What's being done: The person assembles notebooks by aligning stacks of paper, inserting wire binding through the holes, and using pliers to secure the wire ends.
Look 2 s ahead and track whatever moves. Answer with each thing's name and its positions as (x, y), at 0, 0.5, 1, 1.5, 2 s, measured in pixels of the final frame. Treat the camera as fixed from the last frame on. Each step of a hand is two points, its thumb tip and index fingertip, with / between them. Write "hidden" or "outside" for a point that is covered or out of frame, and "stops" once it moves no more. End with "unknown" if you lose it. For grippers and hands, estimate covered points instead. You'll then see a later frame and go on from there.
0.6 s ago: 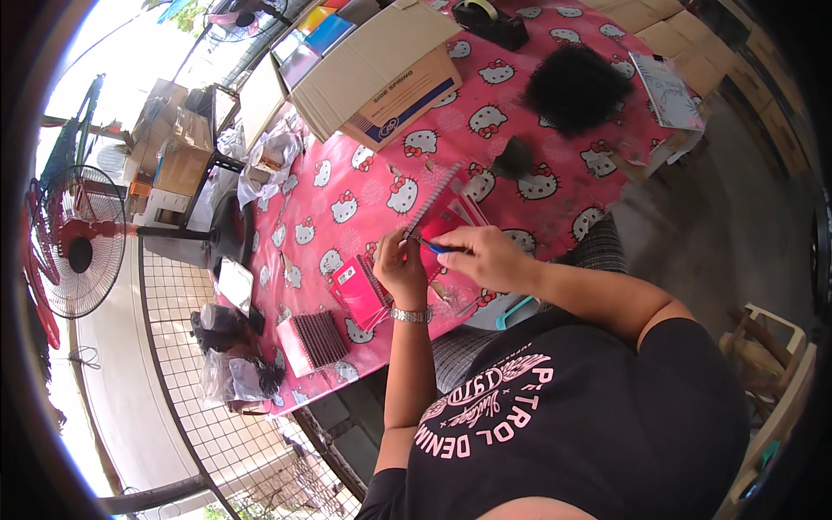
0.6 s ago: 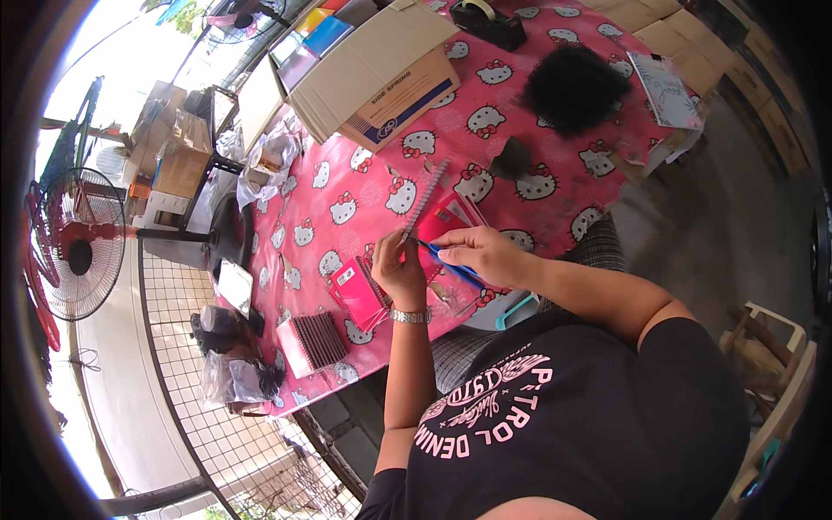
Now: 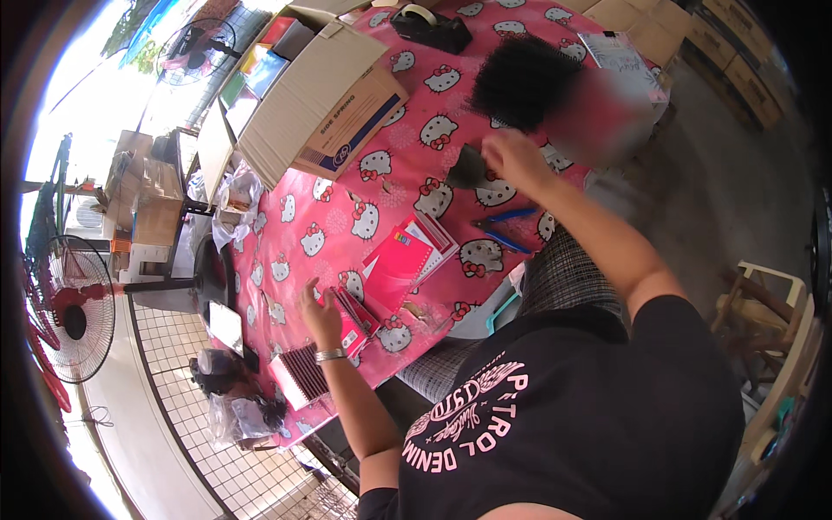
unbound paper stack with pink cover: (397, 269) (402, 244) (409, 247) (415, 251) (415, 251)
left hand: (326, 282)/(324, 277) (416, 270)/(415, 255) (410, 236)/(406, 222) (413, 250)/(407, 235) (413, 245)/(407, 233)
right hand: (493, 160)/(497, 152) (495, 102)/(494, 98) (427, 249)/(419, 222) (440, 220)/(420, 222) (437, 223)/(414, 226)

